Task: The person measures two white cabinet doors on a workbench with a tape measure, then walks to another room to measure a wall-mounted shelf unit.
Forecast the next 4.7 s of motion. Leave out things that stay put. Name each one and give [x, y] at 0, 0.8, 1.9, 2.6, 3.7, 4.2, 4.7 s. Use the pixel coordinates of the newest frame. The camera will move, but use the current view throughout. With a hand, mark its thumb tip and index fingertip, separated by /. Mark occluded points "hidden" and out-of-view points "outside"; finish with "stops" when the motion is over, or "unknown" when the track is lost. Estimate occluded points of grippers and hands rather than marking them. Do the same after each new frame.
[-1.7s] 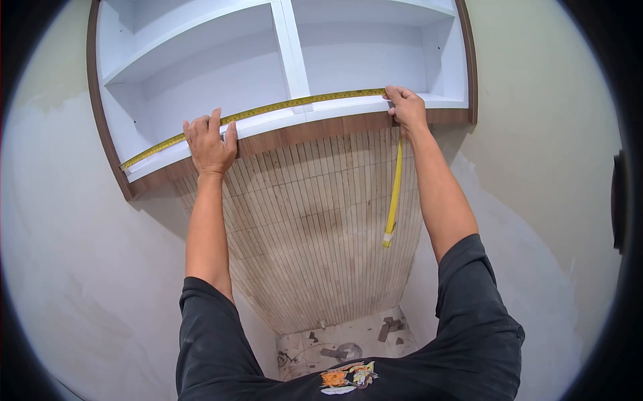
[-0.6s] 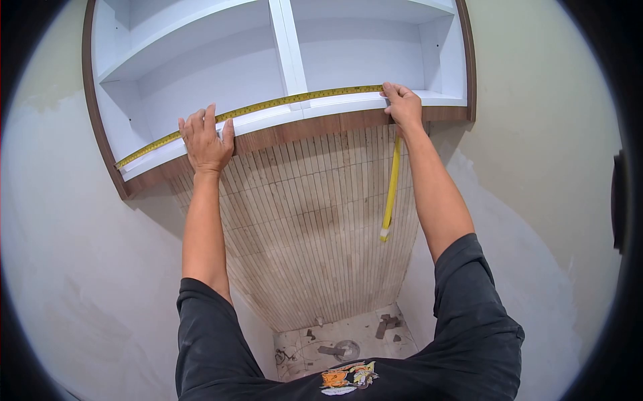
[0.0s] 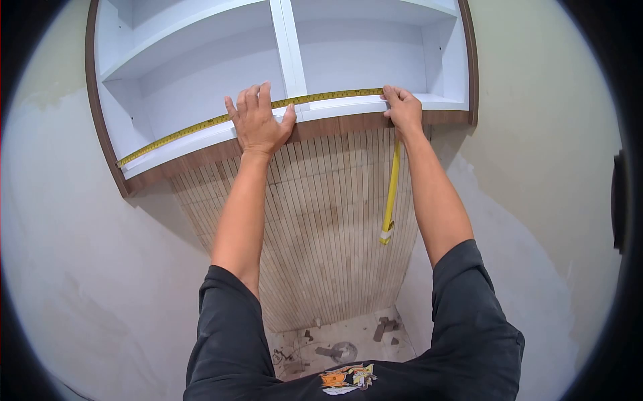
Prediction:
yellow tape measure: [311, 98] [315, 97] [287, 102] [303, 98] [311, 286] [284, 384] outside
right hand: [384, 87]/[384, 91] [385, 85]/[383, 91] [386, 87]/[386, 92] [384, 88]/[383, 93] [373, 294]/[372, 291] [329, 363]/[327, 360] [271, 400]/[265, 397]

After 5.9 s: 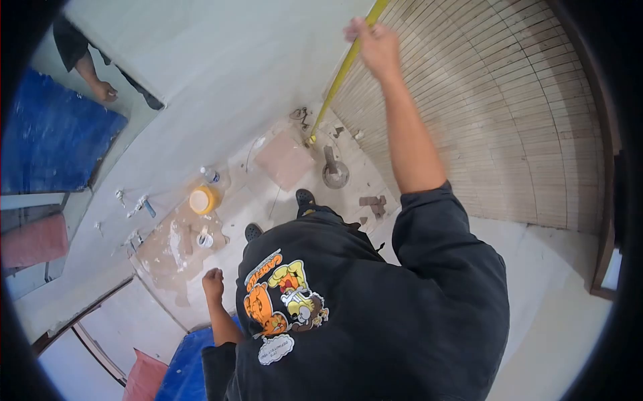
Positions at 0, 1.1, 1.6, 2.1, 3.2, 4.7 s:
yellow tape measure: [344, 68] [295, 103] hidden hidden hidden hidden
left hand: [219, 271]/[219, 270] [216, 341]/[217, 340] [161, 358]/[164, 358] [142, 377]/[144, 376] [96, 368]/[99, 369] unknown
right hand: [357, 21]/[351, 33] [251, 212]/[253, 207] [147, 281]/[149, 277] [98, 347]/[99, 343] [51, 329]/[52, 326] [19, 211]/[21, 212]

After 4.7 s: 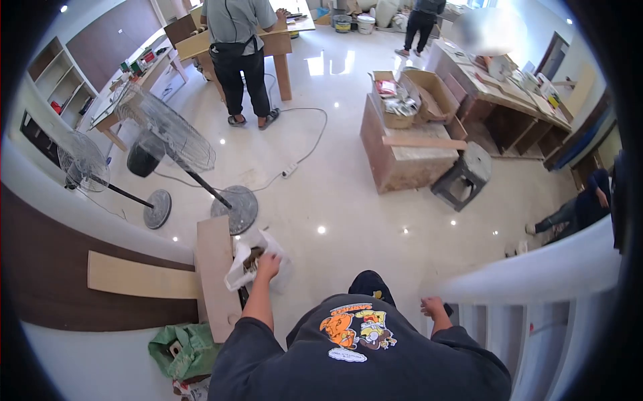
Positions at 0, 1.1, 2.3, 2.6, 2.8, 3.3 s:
left hand: [280, 258]/[276, 257] [247, 109]/[246, 113] [150, 142]/[150, 146] [128, 127]/[129, 131] [120, 136]/[120, 139] [107, 166]/[108, 166]
right hand: [420, 299]/[420, 303] [315, 98]/[320, 100] [161, 107]/[164, 108] [138, 108]/[140, 110] [126, 108]/[128, 109] [107, 102]/[108, 102]

